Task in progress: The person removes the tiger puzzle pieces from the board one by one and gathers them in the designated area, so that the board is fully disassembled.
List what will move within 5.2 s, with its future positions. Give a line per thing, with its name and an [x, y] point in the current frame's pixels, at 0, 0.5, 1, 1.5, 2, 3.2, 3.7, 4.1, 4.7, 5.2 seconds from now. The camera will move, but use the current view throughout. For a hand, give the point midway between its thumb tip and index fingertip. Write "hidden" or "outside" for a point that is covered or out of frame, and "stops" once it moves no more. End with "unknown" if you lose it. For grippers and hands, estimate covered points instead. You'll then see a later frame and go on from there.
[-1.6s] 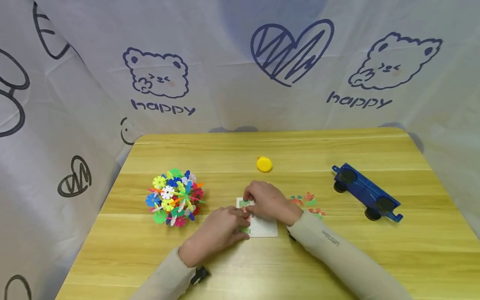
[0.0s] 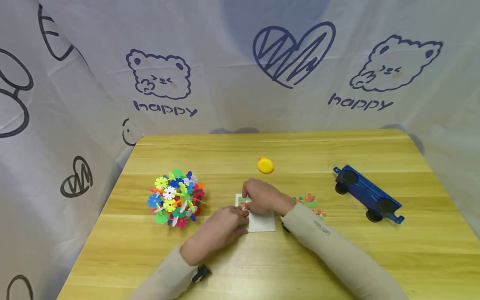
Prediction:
green and orange corner puzzle piece: [243, 201] [244, 200] [244, 198] [266, 203] [289, 211] [291, 235] stops
left hand: [245, 225] [247, 224] [246, 223] [245, 224] [245, 224] [245, 224] [246, 220] [246, 213] stops
right hand: [243, 199] [244, 199] [243, 195] [264, 197] [286, 207] [287, 227] [287, 224] [281, 216] [257, 208] [245, 209]

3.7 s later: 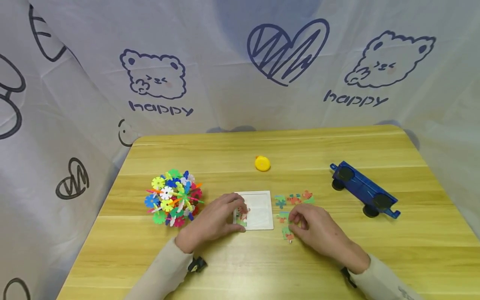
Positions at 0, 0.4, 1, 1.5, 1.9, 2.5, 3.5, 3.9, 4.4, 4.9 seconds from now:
orange and white edge puzzle piece: [245, 211] [245, 211] [245, 211] [244, 209] [244, 209] [252, 207] [304, 219] [308, 233] stops
right hand: [285, 221] [279, 214] [254, 206] [243, 208] [243, 208] [253, 204] [302, 218] [304, 225] [302, 228] [300, 229]

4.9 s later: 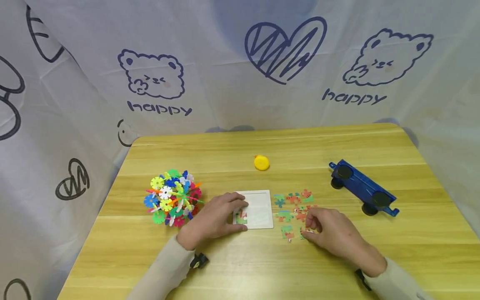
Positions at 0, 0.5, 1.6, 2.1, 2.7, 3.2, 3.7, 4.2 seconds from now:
mostly green corner puzzle piece: [241, 218] [241, 218] [241, 218] [242, 218] [242, 218] [258, 215] [292, 213] [313, 221]
right hand: [299, 228] [288, 226] [245, 215] [244, 217] [242, 215] [258, 211] [292, 209] [309, 216]

